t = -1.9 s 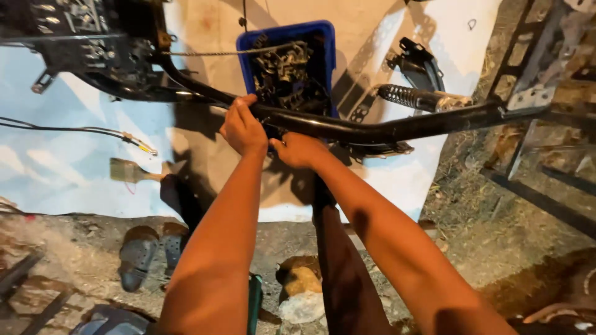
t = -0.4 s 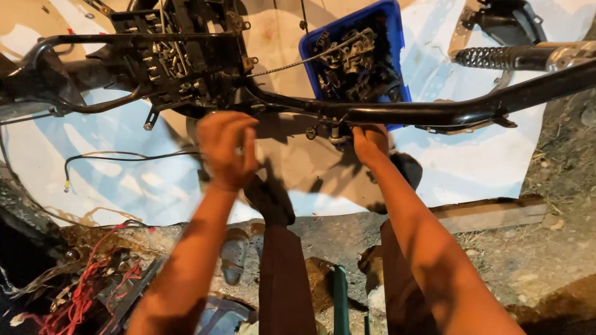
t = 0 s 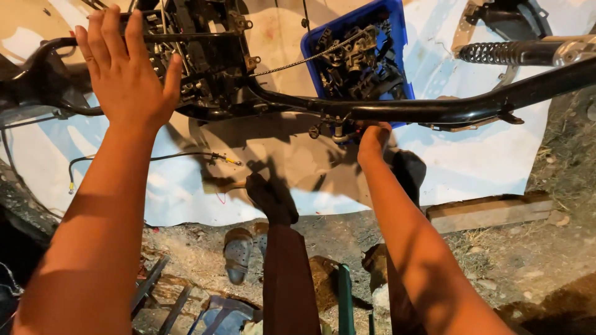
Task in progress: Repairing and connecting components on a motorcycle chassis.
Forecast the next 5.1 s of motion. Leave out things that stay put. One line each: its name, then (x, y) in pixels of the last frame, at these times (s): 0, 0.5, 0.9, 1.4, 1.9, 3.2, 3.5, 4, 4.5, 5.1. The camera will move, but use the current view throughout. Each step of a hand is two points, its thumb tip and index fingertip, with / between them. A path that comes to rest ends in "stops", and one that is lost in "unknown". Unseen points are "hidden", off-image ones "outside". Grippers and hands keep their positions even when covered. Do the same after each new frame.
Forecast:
metal ratchet wrench: (346, 137) (342, 132) (337, 129) (333, 127) (325, 133) (309, 126) (304, 124) (309, 120) (309, 120) (305, 122)
left hand: (169, 66)/(135, 19) (176, 49)/(144, 16) (170, 41)/(140, 6) (174, 33)/outside (179, 39)/outside (216, 41)/outside (215, 40)/outside (220, 33)/outside (222, 38)/outside (234, 37)/(209, 9)
right hand: (369, 119)/(364, 119) (363, 110)/(362, 110) (381, 97)/(372, 101) (367, 97)/(364, 99) (370, 101)/(358, 92) (356, 103)/(349, 98) (354, 104)/(348, 93) (358, 98)/(350, 93) (352, 97)/(346, 98) (346, 103)/(343, 95)

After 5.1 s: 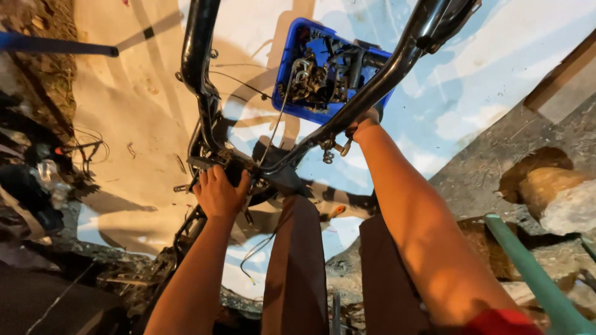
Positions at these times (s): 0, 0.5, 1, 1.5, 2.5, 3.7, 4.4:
metal ratchet wrench: (347, 146) (347, 149) (351, 148) (349, 145) (344, 162) stops
right hand: (360, 100)/(350, 100) (362, 96)/(355, 91) (372, 98)/(362, 98) (363, 102)/(355, 106) (347, 166)/(331, 184) (350, 153)/(335, 169) (347, 155)/(335, 170)

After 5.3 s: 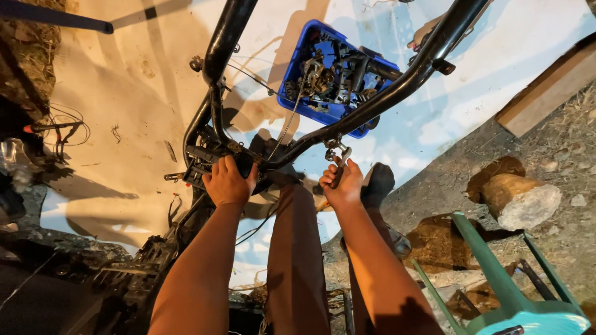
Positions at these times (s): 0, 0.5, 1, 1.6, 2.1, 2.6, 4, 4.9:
metal ratchet wrench: (341, 165) (345, 159) (350, 156) (349, 159) (349, 154) (346, 152) hidden hidden
right hand: (350, 159)/(336, 159) (340, 157)/(357, 152) (347, 156)/(353, 151) (347, 153)/(351, 153) (347, 155)/(351, 153) (351, 148)/(346, 153) (353, 146)/(345, 153) (348, 140)/(346, 152)

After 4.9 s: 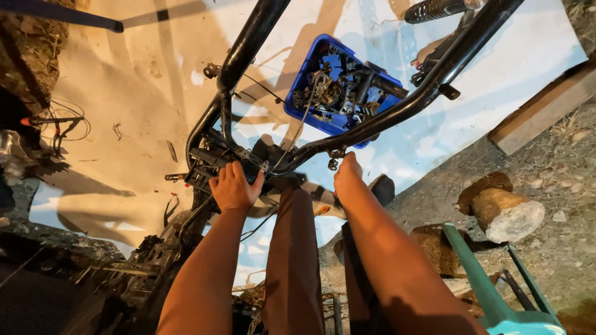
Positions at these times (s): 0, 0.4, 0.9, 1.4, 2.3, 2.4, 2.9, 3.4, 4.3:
left hand: (260, 171)/(240, 173) (256, 168)/(235, 169) (323, 161)/(320, 169) (328, 151)/(316, 160) (325, 165)/(324, 168) (325, 168)/(324, 169) (327, 166)/(325, 169) (325, 176)/(321, 171) (341, 147)/(333, 160)
right hand: (349, 153)/(346, 164) (350, 151)/(337, 161) (347, 146)/(337, 154) (337, 143)/(328, 152) (325, 144)/(319, 154) (325, 145)/(319, 154) (327, 148)/(322, 154) (321, 161)/(324, 163) (339, 147)/(330, 150)

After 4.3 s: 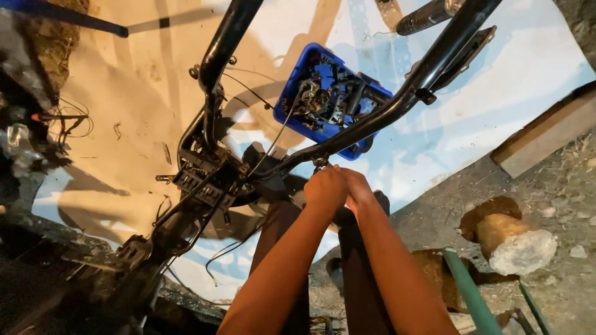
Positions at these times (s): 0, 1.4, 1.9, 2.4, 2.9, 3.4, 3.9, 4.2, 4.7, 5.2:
metal ratchet wrench: hidden (330, 175) (317, 175) (332, 172) (312, 175) (329, 173) (317, 173) (315, 167) (330, 162) (338, 155)
left hand: (338, 168)/(330, 180) (321, 182)/(325, 196) (299, 179)/(304, 185) (330, 180)/(329, 193) (299, 183)/(310, 181) (326, 177)/(322, 184) (315, 181)/(312, 179) (303, 171)/(304, 168) (331, 174)/(324, 177) (344, 174)/(329, 166)
right hand: (336, 167)/(328, 170) (337, 162)/(336, 159) (328, 162)/(331, 156) (332, 155)/(324, 166) (329, 158)/(330, 152) (335, 151)/(326, 160) (330, 151)/(327, 150) (330, 151)/(333, 145) (324, 142)/(325, 141) (327, 148)/(329, 151)

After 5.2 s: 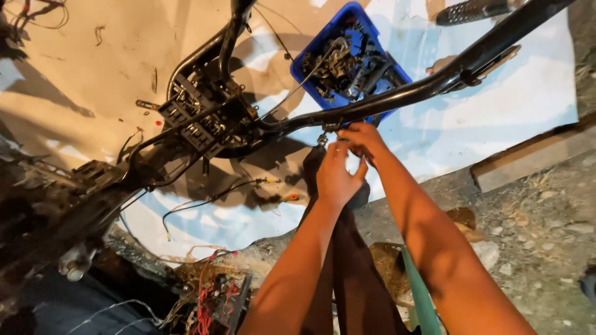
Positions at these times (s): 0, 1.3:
left hand: (363, 159)/(351, 148) (376, 130)/(363, 124)
right hand: (341, 133)/(341, 136) (366, 121)/(369, 123)

